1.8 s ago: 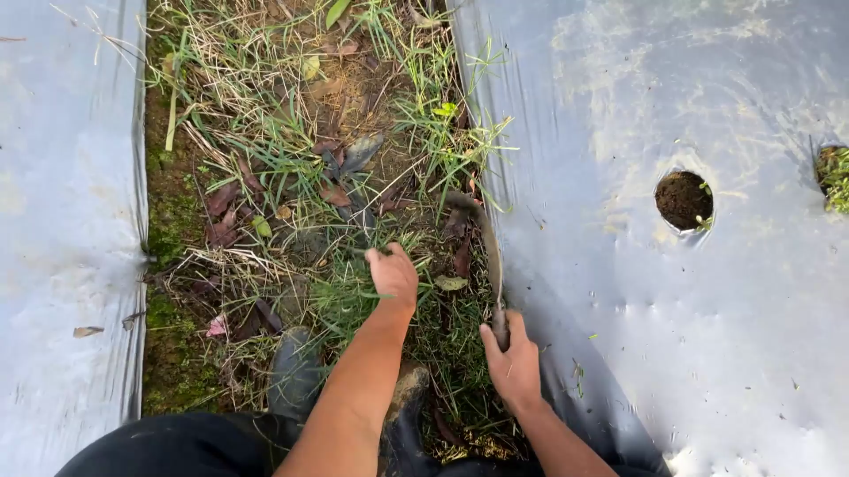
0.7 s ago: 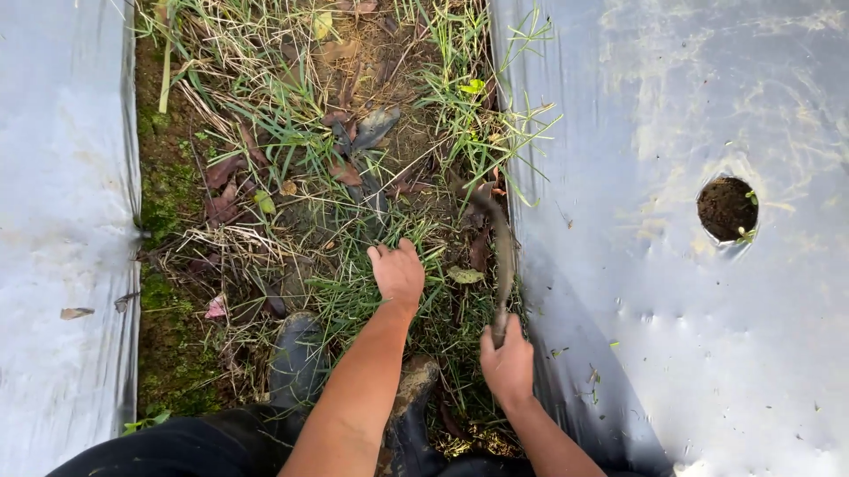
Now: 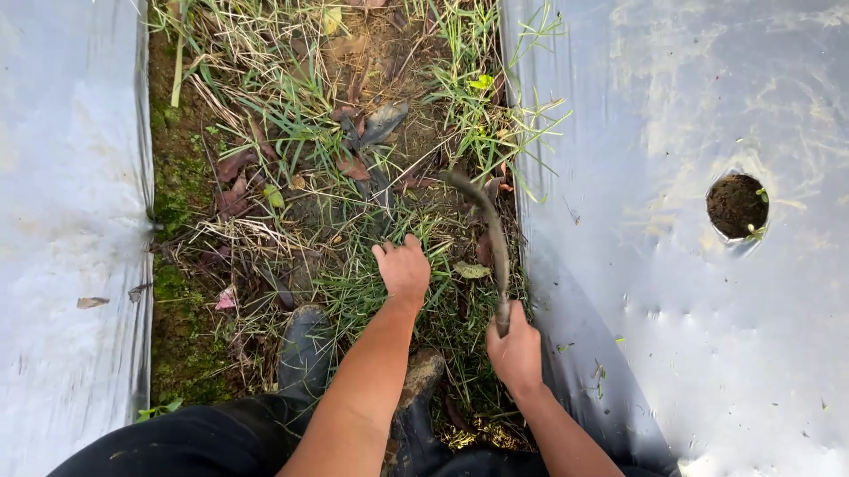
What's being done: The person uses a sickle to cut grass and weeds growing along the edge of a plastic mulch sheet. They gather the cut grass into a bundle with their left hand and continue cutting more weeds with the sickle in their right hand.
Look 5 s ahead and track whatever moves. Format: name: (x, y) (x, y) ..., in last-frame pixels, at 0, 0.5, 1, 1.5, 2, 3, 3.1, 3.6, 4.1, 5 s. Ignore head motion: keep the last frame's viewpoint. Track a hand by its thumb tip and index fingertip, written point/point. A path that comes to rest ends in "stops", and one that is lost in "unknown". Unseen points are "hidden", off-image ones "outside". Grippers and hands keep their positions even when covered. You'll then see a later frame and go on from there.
curved sickle with wooden handle: (501, 262) (517, 260) (497, 287) (502, 260) (476, 268) (496, 253) (494, 254) (501, 257) (519, 271) (501, 254)
bundle of cut green grass: (382, 276) (381, 279) (383, 278) (382, 283) (386, 284) (390, 271) (390, 272) (399, 273) (400, 277) (401, 280)
left hand: (409, 253)/(411, 254) (405, 258)/(410, 255) (409, 256)/(412, 256) (416, 245)/(404, 248) (415, 246)/(409, 256) (429, 239)/(408, 229) (422, 243)/(419, 233) (416, 243)/(419, 248) (408, 265)/(416, 262) (417, 258)/(418, 267)
right hand: (492, 320)/(499, 318) (497, 324)/(503, 327) (490, 356)/(488, 349) (498, 317)/(508, 297) (486, 326)/(491, 305) (502, 316)/(505, 298) (499, 315)/(501, 299) (497, 318)/(500, 312) (508, 340)/(512, 338) (482, 315)/(490, 314)

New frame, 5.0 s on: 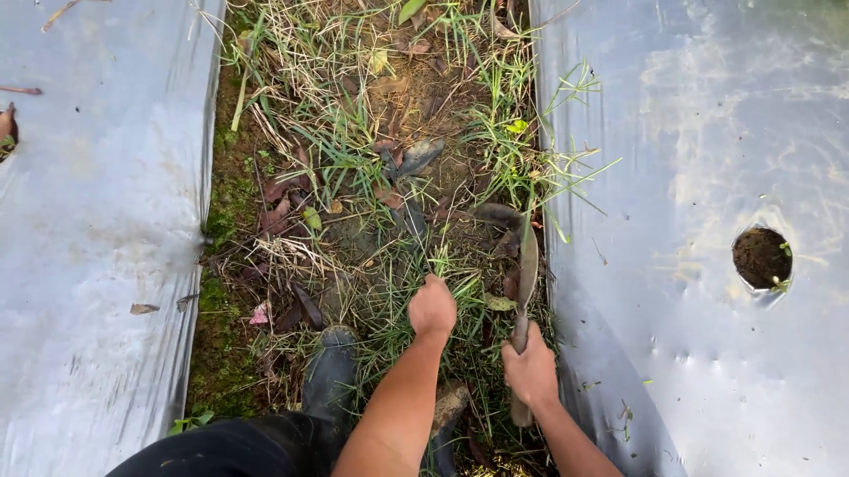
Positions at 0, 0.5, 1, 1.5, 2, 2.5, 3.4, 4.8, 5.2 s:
curved sickle with wooden handle: (527, 285) (525, 287) (530, 277) (546, 315) (551, 320) (546, 323) (520, 334) (547, 328) (547, 331)
bundle of cut green grass: (424, 305) (428, 309) (433, 319) (429, 318) (437, 303) (434, 300) (431, 291) (439, 274) (442, 310)
left hand: (441, 284)/(441, 293) (442, 283)/(443, 293) (442, 301)/(446, 302) (447, 292)/(441, 296) (441, 312)/(428, 291) (445, 275)/(445, 267) (442, 264)/(432, 260) (455, 241)/(444, 238) (467, 309)/(442, 278)
right hand: (505, 344)/(513, 343) (525, 348)/(534, 347) (531, 337)/(538, 332) (549, 389)/(555, 379) (550, 386)/(562, 384) (545, 389)/(551, 385) (502, 396)/(507, 390) (517, 388)/(524, 384) (526, 392)/(532, 385)

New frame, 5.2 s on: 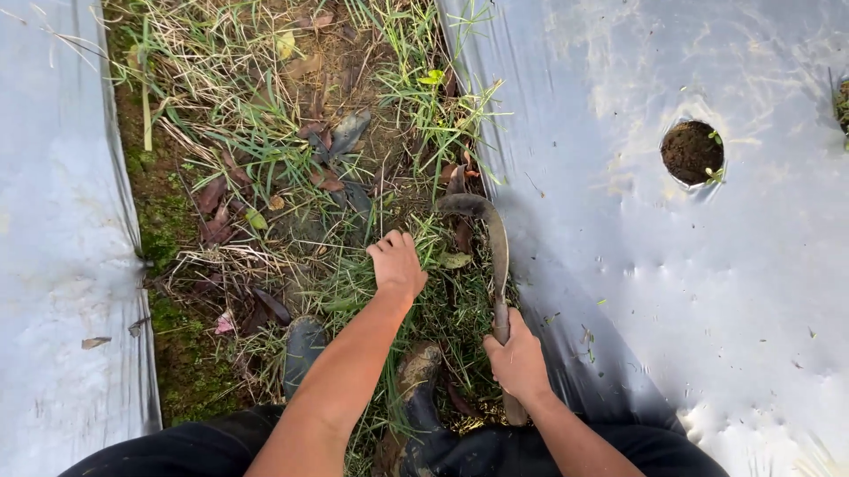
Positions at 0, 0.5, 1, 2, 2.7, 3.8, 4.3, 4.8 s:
curved sickle with wooden handle: (500, 276) (492, 282) (489, 285) (525, 269) (483, 288) (498, 275) (520, 271) (485, 298)
left hand: (428, 272)/(397, 247) (426, 266)/(407, 246) (392, 261)/(396, 254) (399, 270)/(400, 265) (401, 273)/(395, 263) (399, 279)/(399, 264) stops
right hand: (489, 338)/(494, 331) (494, 346)/(502, 340) (491, 348)/(497, 341) (504, 330)/(515, 336) (498, 352)/(498, 328) (506, 344)/(510, 340) (511, 339)/(519, 341) (503, 367)/(501, 344)

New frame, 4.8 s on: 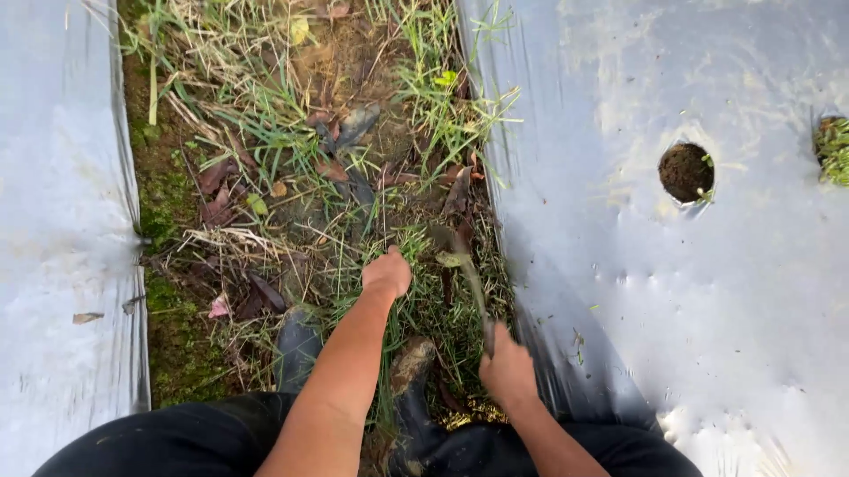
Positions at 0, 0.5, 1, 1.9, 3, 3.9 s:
curved sickle with wooden handle: (478, 294) (471, 292) (473, 291) (490, 275) (470, 278) (470, 275)
left hand: (391, 270)/(394, 254) (391, 271)/(388, 249) (407, 267)/(396, 265) (402, 270)/(388, 268) (396, 276)/(387, 274) (396, 282)/(388, 278)
right hand: (491, 361)/(491, 339) (486, 361)/(487, 349) (485, 358)/(488, 340) (493, 344)/(501, 342) (476, 342)/(484, 337) (480, 332)/(484, 327)

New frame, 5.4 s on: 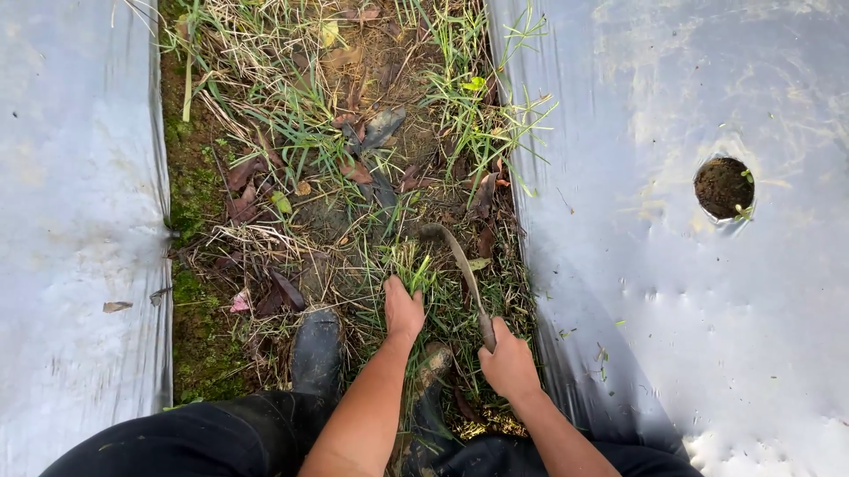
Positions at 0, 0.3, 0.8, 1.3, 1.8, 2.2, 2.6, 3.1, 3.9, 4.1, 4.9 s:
curved sickle with wooden handle: (472, 286) (475, 287) (486, 295) (508, 302) (522, 295) (496, 301) (504, 290) (504, 290) (489, 299) (516, 284) (482, 308)
left hand: (420, 292)/(408, 286) (437, 277)/(408, 284) (439, 281)/(404, 258) (426, 277)/(411, 283) (414, 294)/(414, 296) (420, 286)/(392, 277) (414, 288)/(399, 293) (411, 286)/(406, 295) (410, 289)/(407, 301) stops
right hand: (485, 351)/(489, 336) (494, 358)/(498, 342) (499, 361)/(500, 350) (528, 377)/(530, 366) (536, 365)/(541, 359) (511, 367)/(514, 358) (519, 359)/(526, 353) (520, 362)/(517, 353) (516, 370)/(518, 358) (523, 351)/(527, 352) (516, 379)/(513, 363)

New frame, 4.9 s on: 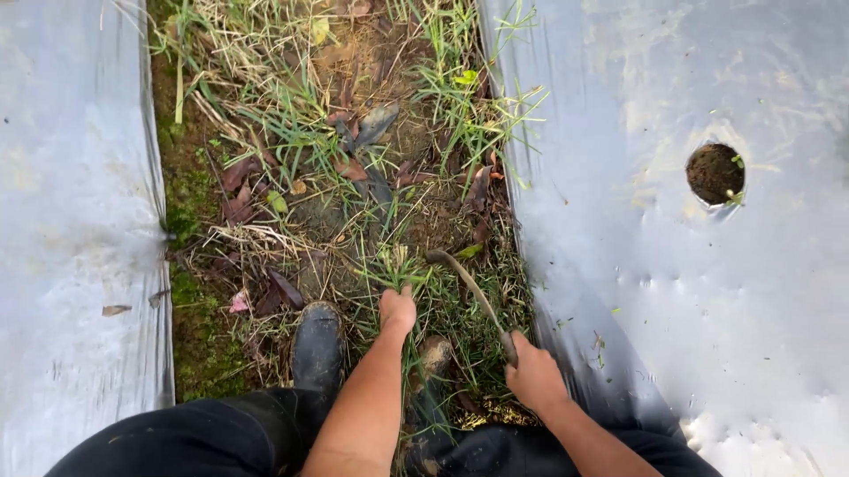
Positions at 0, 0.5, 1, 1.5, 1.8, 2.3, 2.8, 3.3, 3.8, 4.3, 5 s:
curved sickle with wooden handle: (480, 299) (474, 296) (497, 282) (498, 286) (501, 287) (502, 287) (496, 287) (483, 295) (510, 276) (508, 282) (476, 307)
bundle of cut green grass: (403, 297) (401, 296) (418, 289) (411, 298) (399, 306) (400, 305) (399, 310) (395, 309) (396, 314) (395, 317) (385, 327)
left hand: (405, 286)/(407, 299) (404, 283)/(403, 301) (439, 253)/(418, 284) (422, 293)/(422, 301) (412, 282)/(396, 285) (415, 287)/(411, 295) (412, 286)/(405, 297) (409, 290)/(404, 303) (408, 294)/(404, 312) (408, 298)/(405, 318) (394, 308)/(394, 325)
right hand: (515, 368)/(511, 353) (513, 362)/(512, 349) (518, 351)/(524, 347) (519, 354)/(523, 349) (517, 358)/(520, 353) (517, 356)/(517, 348) (516, 351)/(520, 349) (508, 360)/(509, 353) (512, 343)/(525, 351) (511, 349)/(520, 355) (515, 373)/(514, 361)

